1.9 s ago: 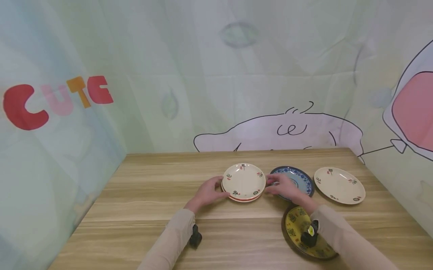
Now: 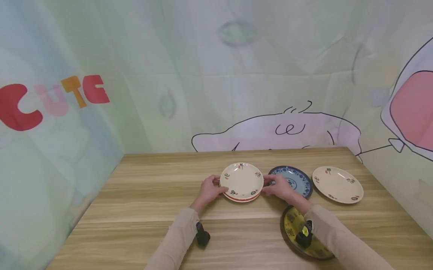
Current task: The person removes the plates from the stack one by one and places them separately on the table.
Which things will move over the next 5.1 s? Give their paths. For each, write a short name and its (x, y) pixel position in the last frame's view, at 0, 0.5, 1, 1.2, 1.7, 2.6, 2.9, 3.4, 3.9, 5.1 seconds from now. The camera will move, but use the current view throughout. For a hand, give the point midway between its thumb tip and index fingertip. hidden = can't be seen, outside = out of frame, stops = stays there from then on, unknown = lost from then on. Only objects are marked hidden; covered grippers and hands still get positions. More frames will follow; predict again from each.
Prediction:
small cream plate with floral rim: (242, 181) (240, 182) (238, 183) (238, 183) (237, 183) (214, 176) (205, 175) (194, 180) (195, 184) (196, 186)
left hand: (217, 182) (215, 181) (213, 180) (212, 180) (210, 179) (189, 174) (179, 173) (168, 179) (169, 184) (170, 187)

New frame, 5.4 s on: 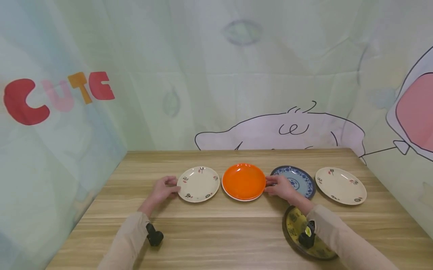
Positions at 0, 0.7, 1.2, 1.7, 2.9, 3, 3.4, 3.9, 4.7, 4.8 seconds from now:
orange plate: (244, 181) (244, 181) (244, 181) (244, 181) (243, 181) (242, 182) (241, 182) (239, 182) (216, 176) (207, 177)
left hand: (171, 182) (187, 174) (206, 175) (215, 176) (218, 178) (218, 177) (216, 176) (215, 175) (191, 171) (182, 171)

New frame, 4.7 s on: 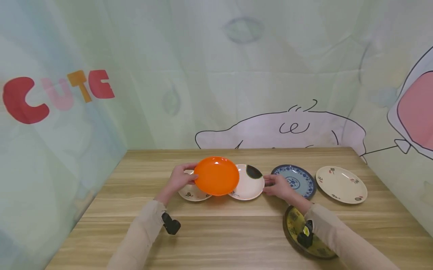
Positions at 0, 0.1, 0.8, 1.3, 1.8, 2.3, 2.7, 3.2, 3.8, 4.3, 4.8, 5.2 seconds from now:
orange plate: (216, 175) (207, 176) (171, 180) (153, 181) (153, 183) stops
left hand: (191, 170) (182, 170) (146, 178) (128, 184) (127, 187) (130, 188) (130, 189) (130, 187) (128, 185) (133, 177) (145, 171) (154, 168)

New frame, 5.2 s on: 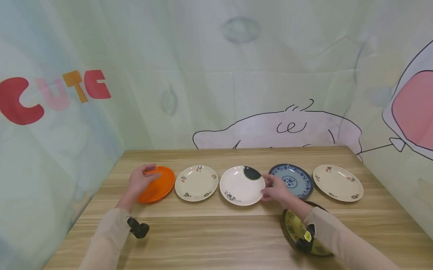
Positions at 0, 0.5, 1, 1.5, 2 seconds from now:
white plate with dark green patch: (242, 185) (232, 199) (213, 221) (198, 230) (193, 232)
left hand: (151, 168) (157, 168) (162, 167) stops
right hand: (252, 183) (244, 194) (226, 209) (212, 216) (207, 218)

